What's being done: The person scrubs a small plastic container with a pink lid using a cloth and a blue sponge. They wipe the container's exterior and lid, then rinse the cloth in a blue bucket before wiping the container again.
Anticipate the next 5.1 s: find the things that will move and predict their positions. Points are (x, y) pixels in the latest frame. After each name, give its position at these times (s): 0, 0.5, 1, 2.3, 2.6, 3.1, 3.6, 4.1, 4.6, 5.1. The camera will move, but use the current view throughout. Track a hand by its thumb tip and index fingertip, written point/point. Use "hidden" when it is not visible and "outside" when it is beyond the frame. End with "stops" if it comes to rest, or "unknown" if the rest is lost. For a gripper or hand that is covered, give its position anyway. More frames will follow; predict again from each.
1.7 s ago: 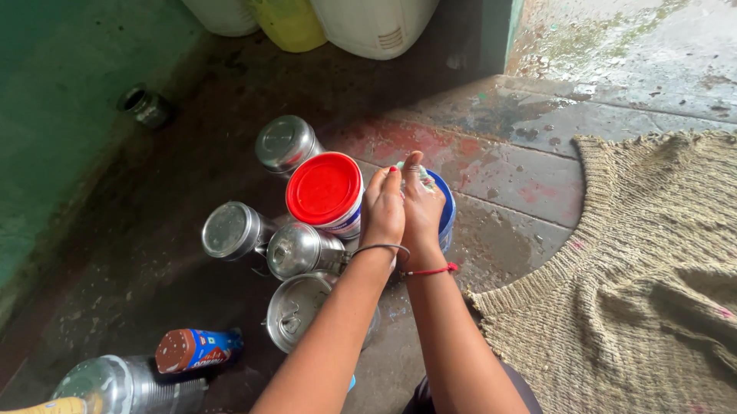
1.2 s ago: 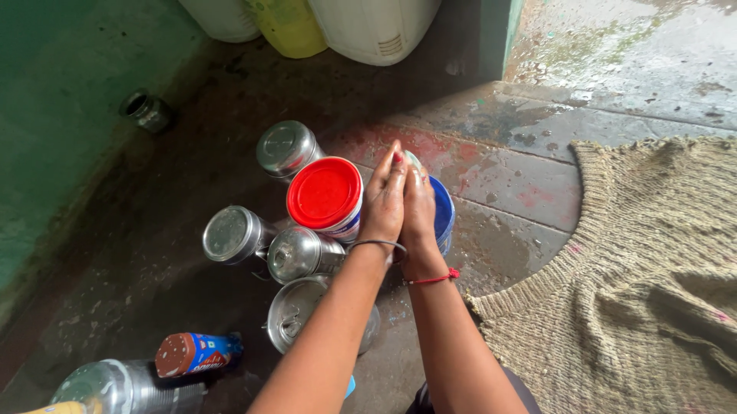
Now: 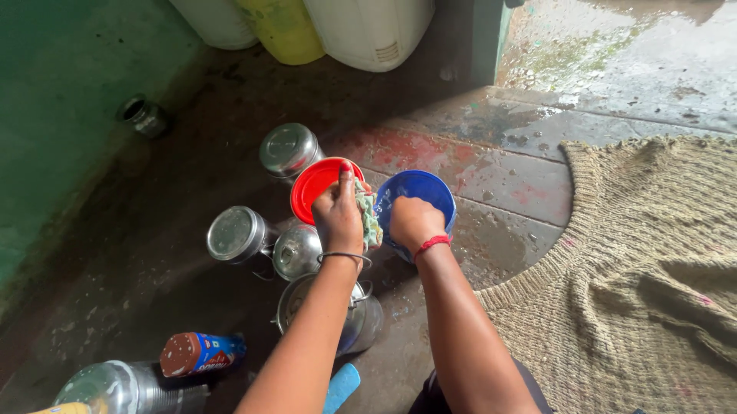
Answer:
light green cloth: (368, 215) (362, 182) hidden hidden hidden (410, 180) outside (226, 397) (245, 360) (204, 380)
left hand: (344, 165)/(365, 190) (341, 157)/(346, 146) (433, 149)/(427, 161) (446, 153)/(441, 175) (431, 154)/(430, 179) (430, 180)/(409, 173) outside/(168, 399) (235, 396)/(202, 377) (262, 357)/(249, 354) (193, 366)/(203, 360)
right hand: (400, 216)/(402, 215) (385, 157)/(383, 169) (430, 145)/(403, 151) (451, 155)/(429, 157) (444, 165)/(435, 165) (429, 146)/(388, 142) outside/(200, 401) outside/(272, 357) outside/(265, 362) outside/(275, 355)

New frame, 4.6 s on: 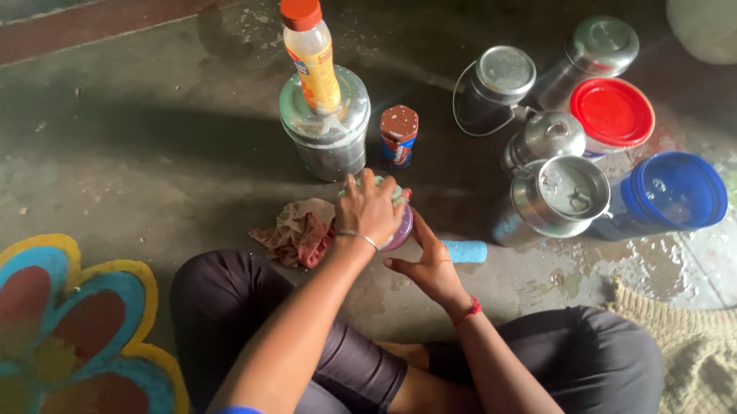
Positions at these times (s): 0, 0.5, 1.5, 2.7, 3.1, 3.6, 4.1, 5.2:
light green cloth: (386, 190) (339, 179) (359, 188) (346, 207) (448, 256) (377, 173) (419, 222) (466, 234)
small plastic container with pink lid: (398, 229) (398, 229) (402, 222) (426, 256) (435, 295) (516, 271) (530, 269) (523, 229)
left hand: (404, 199)/(390, 187) (344, 160)/(344, 161) (369, 172)/(365, 186) (341, 182)/(355, 174) (463, 271)/(478, 233) (386, 156)/(384, 141) (451, 219)/(454, 183) (478, 220)/(460, 180)
right hand: (386, 264)/(409, 205) (393, 262)/(415, 206) (388, 265)/(412, 209) (415, 267)/(448, 193) (411, 293)/(435, 209) (441, 287)/(572, 201) (448, 286)/(576, 198) (510, 227)/(504, 182)

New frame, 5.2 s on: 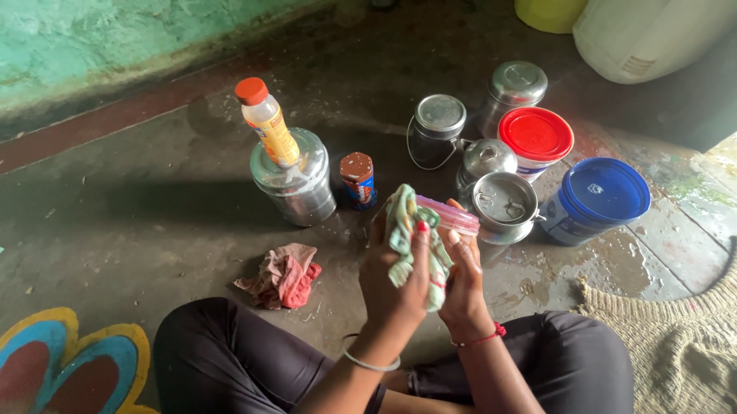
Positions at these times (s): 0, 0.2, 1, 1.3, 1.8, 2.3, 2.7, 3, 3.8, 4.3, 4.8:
light green cloth: (412, 241) (386, 250) (396, 264) (385, 285) (430, 230) (405, 268) (407, 221) (437, 238) (394, 228) (411, 253) (393, 297)
small plastic container with pink lid: (449, 228) (429, 243) (423, 230) (402, 232) (462, 212) (449, 245) (446, 220) (457, 212) (429, 237) (438, 237) (416, 233)
left hand: (418, 228)/(403, 199) (381, 217)/(398, 201) (388, 217)/(394, 200) (358, 210)/(383, 204) (460, 248)/(456, 206) (389, 213)/(412, 197) (419, 224)/(412, 190) (464, 250)/(455, 208) (403, 219)/(395, 186) (404, 217)/(400, 187) (374, 238)/(406, 221)
right hand: (453, 236)/(449, 203) (455, 240)/(440, 201) (455, 222)/(426, 207) (449, 221)/(417, 205) (480, 223)/(463, 191) (508, 227)/(449, 194) (485, 213)/(469, 185) (494, 214)/(457, 192) (463, 217)/(461, 198) (475, 214)/(441, 195) (431, 252)/(472, 197)

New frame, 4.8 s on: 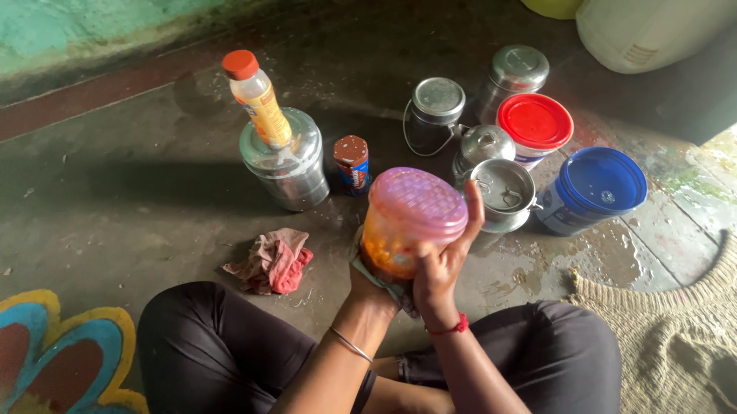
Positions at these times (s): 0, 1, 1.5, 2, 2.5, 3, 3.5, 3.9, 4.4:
light green cloth: (386, 285) (344, 258) (376, 292) (359, 347) (369, 329) (385, 330) (382, 297) (369, 307) (368, 308)
small plastic container with pink lid: (411, 221) (415, 216) (417, 213) (368, 248) (319, 252) (329, 249) (359, 262) stops
left hand: (366, 225)/(400, 207) (315, 233)/(340, 226) (373, 262)/(385, 258) (377, 316)/(312, 205) (340, 295)/(291, 213) (346, 291)/(301, 214) (372, 298)/(341, 228) (373, 288)/(340, 230) (371, 294)/(343, 234)
right hand: (427, 240)/(469, 183) (446, 217)/(452, 186) (410, 233)/(454, 188) (361, 291)/(413, 206) (379, 300)/(383, 271) (385, 288)/(387, 286) (390, 258)/(391, 260) (358, 274)/(369, 265) (366, 259)/(380, 234)

